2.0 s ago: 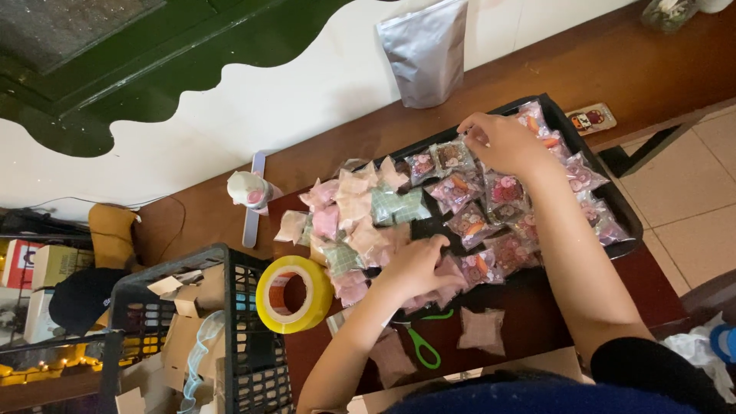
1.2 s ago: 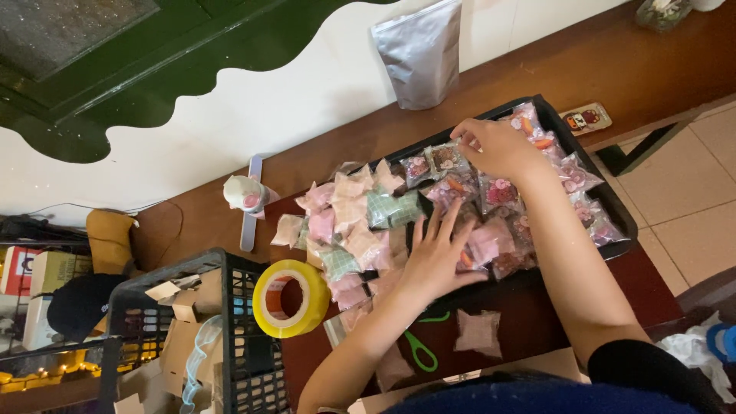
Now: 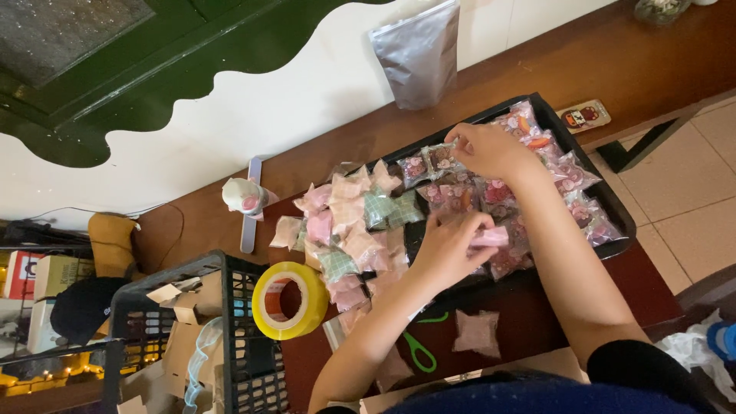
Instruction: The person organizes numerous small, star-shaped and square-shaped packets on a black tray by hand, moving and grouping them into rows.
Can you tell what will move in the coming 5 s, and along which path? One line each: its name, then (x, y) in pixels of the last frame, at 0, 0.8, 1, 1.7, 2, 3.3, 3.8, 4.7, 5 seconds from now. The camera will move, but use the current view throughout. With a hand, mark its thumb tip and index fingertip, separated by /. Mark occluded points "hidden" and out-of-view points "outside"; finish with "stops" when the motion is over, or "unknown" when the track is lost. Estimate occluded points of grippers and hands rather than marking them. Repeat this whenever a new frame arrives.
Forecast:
pink checked square packet: (489, 237) (390, 294) stops
green checked packet: (404, 208) (404, 208) (404, 208) (404, 208) (404, 214) (380, 199) (397, 205) hidden hidden
left hand: (494, 252)/(488, 229) (387, 209)/(372, 184) (389, 219)/(370, 188) (382, 217)/(364, 195) (381, 216)/(364, 195) (392, 214)/(377, 193) (357, 217)/(348, 199) (413, 229)/(408, 220) (419, 242)/(420, 222)
right hand: (456, 151)/(453, 140) (383, 177)/(385, 172) (379, 164)/(384, 154) (392, 193)/(387, 187) (416, 227)/(414, 195) (381, 203)/(381, 174) (427, 253)/(422, 239) (434, 278)/(435, 268) (458, 271)/(442, 265)

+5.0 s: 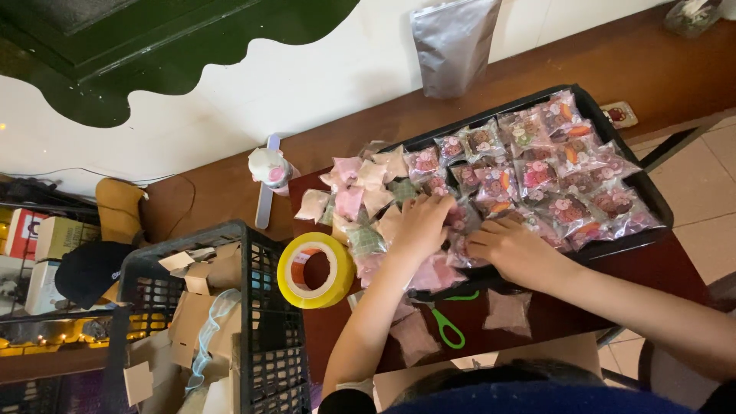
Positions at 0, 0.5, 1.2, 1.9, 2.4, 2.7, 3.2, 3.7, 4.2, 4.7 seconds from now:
pink square packet with orange charm: (508, 313) (505, 320) (459, 197) (430, 167) (430, 167) (433, 161) stops
left hand: (446, 228)/(450, 209) (437, 208)/(440, 192) (414, 206)/(418, 189) (403, 220)/(386, 205) (399, 193)/(387, 176) (383, 192)/(371, 170) (436, 197)/(434, 196) (462, 222)/(459, 206) (389, 187)/(379, 164) (416, 231)/(403, 199)
right hand: (488, 258)/(472, 251) (492, 309)/(484, 308) (472, 194)/(456, 177) (439, 172)/(430, 156) (451, 188)/(444, 167) (470, 196)/(461, 181) (471, 187)/(463, 173) (470, 191)/(464, 180) (419, 224)/(412, 211) (399, 172)/(393, 155)

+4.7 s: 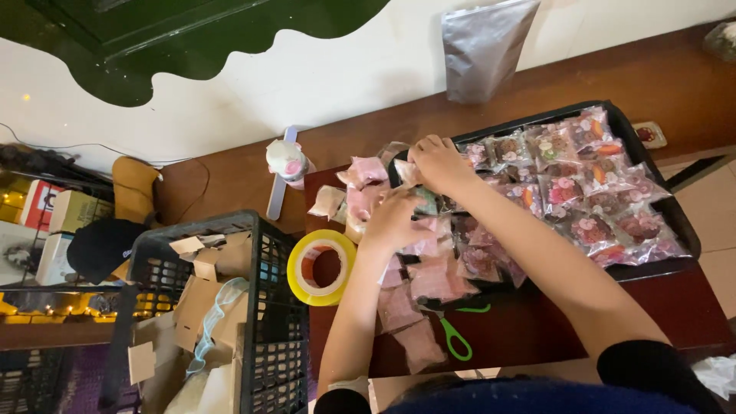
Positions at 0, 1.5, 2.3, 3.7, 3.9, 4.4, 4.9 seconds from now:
pink checked square packet: (439, 278) (439, 278) (439, 278) (439, 278) (439, 278) (436, 269) (395, 235)
pink star-shaped packet: (359, 205) (391, 203) (391, 199) (400, 188) (430, 201) (449, 201) (442, 204)
left hand: (434, 234)/(422, 202) (397, 195)/(378, 194) (399, 192)/(379, 193) (388, 172)/(383, 170) (426, 192)/(420, 190) (435, 288)/(430, 251) (404, 240)/(390, 222)
right hand: (419, 174)/(414, 157) (428, 201)/(421, 190) (422, 190)/(419, 180) (433, 220)/(433, 215) (433, 213)/(425, 189) (452, 213)/(455, 189) (440, 264)/(433, 241)

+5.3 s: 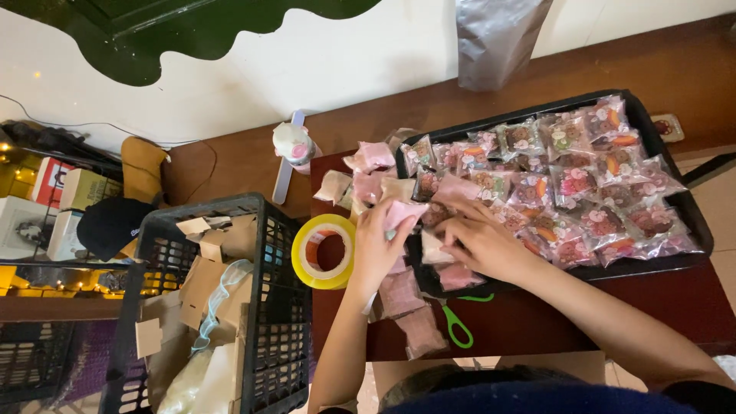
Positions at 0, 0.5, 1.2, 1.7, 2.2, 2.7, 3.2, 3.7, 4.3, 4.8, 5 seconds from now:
pink checked square packet: (404, 215) (409, 219) (408, 218) (406, 218) (402, 216) (402, 215) (435, 240) (422, 218) (434, 208) hidden hidden
pink star-shaped packet: (457, 191) (457, 191) (457, 191) (457, 191) (457, 191) (457, 191) (439, 179) (440, 161) (440, 152) stops
pink packet with red charms: (458, 276) (456, 277) (453, 280) (452, 244) (439, 267) (443, 271) stops
left hand: (414, 220)/(399, 200) (418, 225)/(403, 205) (418, 224)/(402, 208) (416, 224)/(400, 206) (413, 220)/(396, 204) (414, 219)/(398, 203) (432, 245)/(435, 229) (416, 227)/(410, 214) (417, 247)/(396, 212) (412, 222)/(415, 212) (421, 227)/(409, 202)
right hand: (449, 251)/(451, 240) (441, 268)/(444, 258) (454, 294)/(454, 269) (453, 258)/(465, 241) (445, 294)/(439, 280) (444, 262)/(451, 259) (444, 185)/(446, 170) (428, 179)/(426, 170) (449, 202)/(447, 185) (427, 231)/(417, 205) (440, 215)/(434, 200)

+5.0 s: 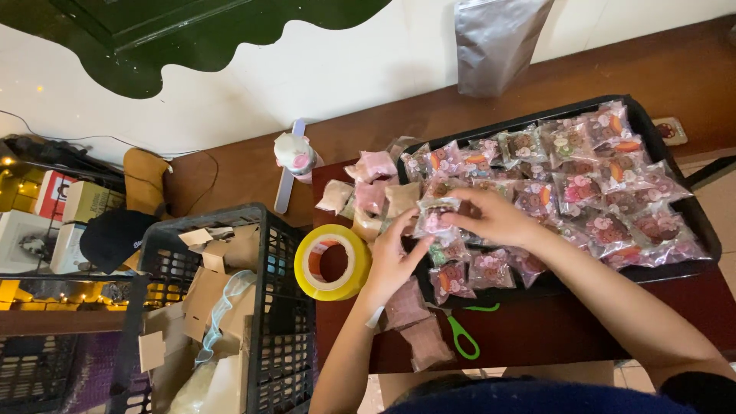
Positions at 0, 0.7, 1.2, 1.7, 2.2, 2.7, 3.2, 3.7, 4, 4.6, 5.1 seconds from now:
beige square packet: (401, 199) (408, 207) (465, 257) (460, 249) (462, 256) (462, 256) (462, 256) (462, 256) (462, 256) (462, 256) hidden
cream square packet: hidden hidden hidden hidden hidden (367, 225) (378, 222) (436, 226) (576, 144) (569, 143) (569, 143)
left hand: (427, 236)/(415, 210) (400, 222)/(399, 213) (399, 237)/(389, 214) (392, 241)/(391, 232) (406, 235)/(404, 218) (382, 227)/(362, 200) (395, 230)/(370, 201) (400, 232)/(398, 225) (384, 221)/(387, 217) (381, 226)/(379, 208) (402, 230)/(392, 206)
right hand: (446, 223)/(440, 208) (435, 233)/(431, 201) (468, 255)/(452, 234) (447, 255)/(451, 233) (443, 225)/(440, 210) (512, 168)/(522, 155) (459, 220)/(459, 194) (453, 230)/(442, 223) (568, 159)/(583, 146) (505, 201)/(505, 179) (358, 174)/(357, 145)

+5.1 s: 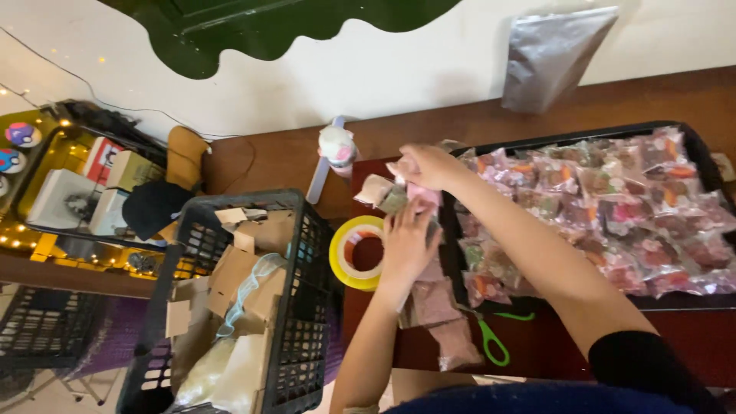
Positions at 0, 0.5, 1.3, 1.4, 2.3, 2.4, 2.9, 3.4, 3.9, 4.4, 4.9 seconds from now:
pink star-shaped packet with orange charm: (408, 169) (437, 176) (556, 205) (557, 206) (566, 211) stops
pink packet with flower charms: (423, 197) (423, 197) (424, 203) (424, 203) (517, 252) (529, 257) (536, 279) stops
green checked packet: hidden hidden hidden hidden (424, 236) (424, 236) (428, 232) (441, 221) (505, 234) (658, 192) (658, 178)
left hand: (437, 230)/(430, 205) (437, 227)/(429, 209) (435, 221)/(421, 200) (435, 218)/(418, 192) (517, 278)/(507, 232) (502, 264)/(489, 227) (436, 242)/(421, 215) (441, 222)/(418, 183) (469, 246)/(460, 212) (427, 211)/(411, 187) (407, 218)/(390, 200)
right hand: (399, 171)/(400, 143) (441, 169)/(438, 148) (546, 211)/(554, 192) (552, 208)/(560, 190) (528, 265)/(520, 240) (535, 262)/(527, 241) (540, 279)/(540, 260) (514, 271)/(504, 254) (505, 245)/(498, 216) (649, 196)/(655, 176) (440, 201)/(433, 182)

